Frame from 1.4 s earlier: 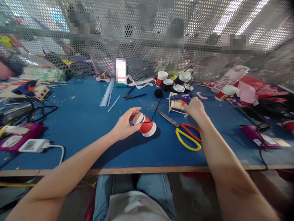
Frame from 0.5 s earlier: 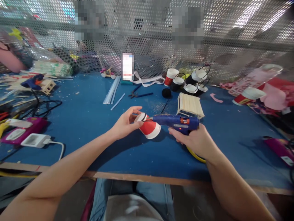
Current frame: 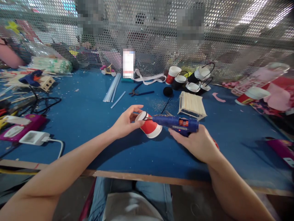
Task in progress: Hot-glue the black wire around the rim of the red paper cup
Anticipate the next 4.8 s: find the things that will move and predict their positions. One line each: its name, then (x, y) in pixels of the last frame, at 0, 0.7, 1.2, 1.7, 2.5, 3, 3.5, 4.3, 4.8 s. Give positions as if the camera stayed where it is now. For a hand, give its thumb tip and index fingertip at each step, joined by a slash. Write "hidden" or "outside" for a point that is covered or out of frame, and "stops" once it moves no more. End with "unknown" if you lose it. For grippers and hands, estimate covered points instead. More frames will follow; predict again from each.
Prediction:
left hand: (145, 122)/(144, 108) (146, 125)/(146, 109) (146, 127)/(148, 110) (146, 125)/(147, 109) (147, 127)/(146, 109) (147, 127)/(146, 109) (147, 127)/(146, 109) (147, 129)/(147, 109) (146, 131)/(149, 108)

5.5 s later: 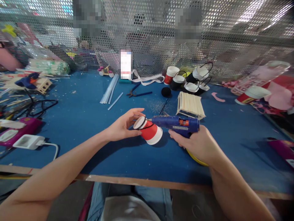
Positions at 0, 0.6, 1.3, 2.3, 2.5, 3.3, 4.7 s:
red and white paper cup: (149, 131) (149, 131) (149, 131) (145, 124) (144, 124) (143, 129) (147, 135)
blue hot glue gun: (180, 125) (180, 125) (179, 124) (201, 93) (200, 97) (198, 108) (198, 108)
black wire: (148, 126) (148, 126) (148, 127) (151, 117) (151, 118) (150, 118) (152, 121)
left hand: (141, 134)/(145, 110) (141, 135)/(146, 110) (141, 135)/(145, 109) (140, 125)/(137, 104) (140, 126)/(137, 105) (140, 128)/(141, 105) (143, 137)/(148, 112)
right hand: (169, 131)/(178, 139) (170, 133)/(181, 140) (171, 132)/(180, 139) (196, 99)/(198, 106) (196, 100)/(200, 104) (154, 111)/(153, 113) (153, 115)/(155, 120)

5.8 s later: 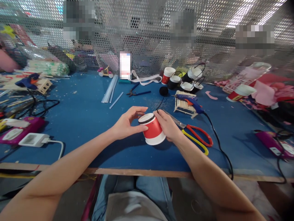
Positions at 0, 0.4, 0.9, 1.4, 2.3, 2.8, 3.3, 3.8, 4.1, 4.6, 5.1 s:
red and white paper cup: (152, 129) (152, 125) (153, 124) (147, 126) (149, 128) (146, 127) (147, 120) (132, 106) (145, 118) (152, 128) (150, 128)
blue hot glue gun: (192, 103) (192, 103) (192, 103) (192, 103) (192, 103) (192, 103) (192, 103) (192, 103) (192, 103) (192, 101) (195, 94)
black wire: (155, 115) (156, 112) (157, 112) (155, 113) (154, 114) (151, 114) (157, 116) (148, 127) (147, 125) (153, 134) (150, 134)
left hand: (146, 128)/(148, 111) (145, 126)/(146, 115) (145, 125)/(147, 115) (148, 130)/(145, 111) (149, 133)/(149, 112) (145, 126)/(146, 111) (139, 121)/(140, 104) (129, 112)/(133, 95) (138, 120)/(139, 101) (145, 127)/(148, 110) (143, 127)/(146, 111)
right hand: (152, 111)/(157, 119) (156, 108)/(159, 116) (157, 108)/(160, 116) (151, 116)/(154, 119) (151, 116)/(153, 120) (147, 119)/(148, 121) (159, 112)/(162, 115) (152, 129)/(157, 134) (194, 99)/(192, 103) (194, 106)/(198, 103) (181, 104)/(182, 106)

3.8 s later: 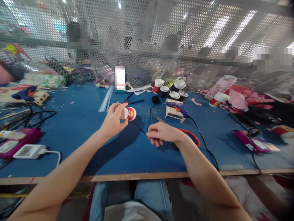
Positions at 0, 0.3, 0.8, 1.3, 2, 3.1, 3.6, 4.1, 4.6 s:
red and white paper cup: (129, 114) (140, 124) (147, 133) (145, 133) (141, 128) stops
blue hot glue gun: (180, 109) (180, 109) (179, 108) (177, 103) (160, 122) (160, 124) (161, 122) stops
black wire: (143, 132) (142, 130) (148, 138) (145, 138) (142, 133) stops
left hand: (126, 119)/(129, 104) (135, 126)/(135, 109) (141, 132)/(142, 116) (139, 132)/(141, 118) (136, 127)/(135, 114) (136, 128)/(135, 114) (135, 130)/(137, 115) stops
right hand: (146, 133)/(152, 138) (180, 106)/(180, 109) (182, 112)/(186, 109) (170, 111)/(171, 112) (157, 130)/(159, 132) (157, 131)/(162, 134) (157, 129)/(164, 133) stops

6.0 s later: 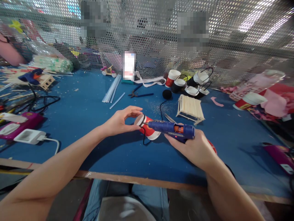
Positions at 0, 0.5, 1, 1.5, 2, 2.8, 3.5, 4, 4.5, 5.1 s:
red and white paper cup: (147, 128) (147, 128) (149, 129) (149, 129) (148, 127) (148, 127) (144, 122) (145, 128) (149, 134) (151, 137)
blue hot glue gun: (175, 129) (173, 132) (178, 126) (176, 123) (188, 109) (197, 110) stops
black wire: (145, 134) (145, 134) (145, 136) (144, 136) (144, 135) (144, 135) (147, 131) (149, 129) (150, 125) (151, 125)
left hand: (139, 129)/(143, 111) (139, 129)/(142, 110) (139, 131)/(144, 111) (138, 132)/(144, 111) (139, 131)/(143, 111) (140, 128)/(141, 109) (143, 132)/(144, 110) (143, 134)/(147, 115) (146, 139)/(150, 118) (146, 144)/(153, 120)
right hand: (166, 135)/(174, 140) (166, 137)/(170, 138) (169, 132)/(176, 138) (169, 128)/(170, 132) (180, 115)/(183, 116) (161, 119)/(167, 118) (148, 130)/(150, 134) (154, 128)/(155, 132) (155, 122)/(157, 127) (154, 123)/(156, 127)

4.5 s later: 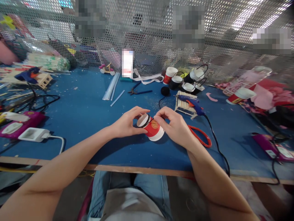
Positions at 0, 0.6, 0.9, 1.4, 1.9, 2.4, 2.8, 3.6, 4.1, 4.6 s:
black wire: (151, 119) (152, 119) (152, 119) (154, 115) (150, 119) (148, 120) (147, 121) (154, 114) (155, 114) (151, 116)
left hand: (147, 132)/(151, 112) (148, 136)/(153, 114) (148, 136)/(154, 114) (147, 122)/(149, 116) (144, 122)/(145, 123) (143, 124)/(142, 126) (141, 125)/(140, 127) (157, 132)/(155, 119) (155, 132)/(156, 118) (147, 125)/(149, 109)
right hand: (156, 116)/(158, 120) (155, 117)/(157, 121) (154, 117)/(155, 120) (157, 113)/(157, 117) (154, 117)/(155, 121) (152, 118)/(154, 122) (150, 120)/(152, 124) (158, 111)/(157, 115) (159, 113)/(155, 113) (152, 119)/(153, 122)

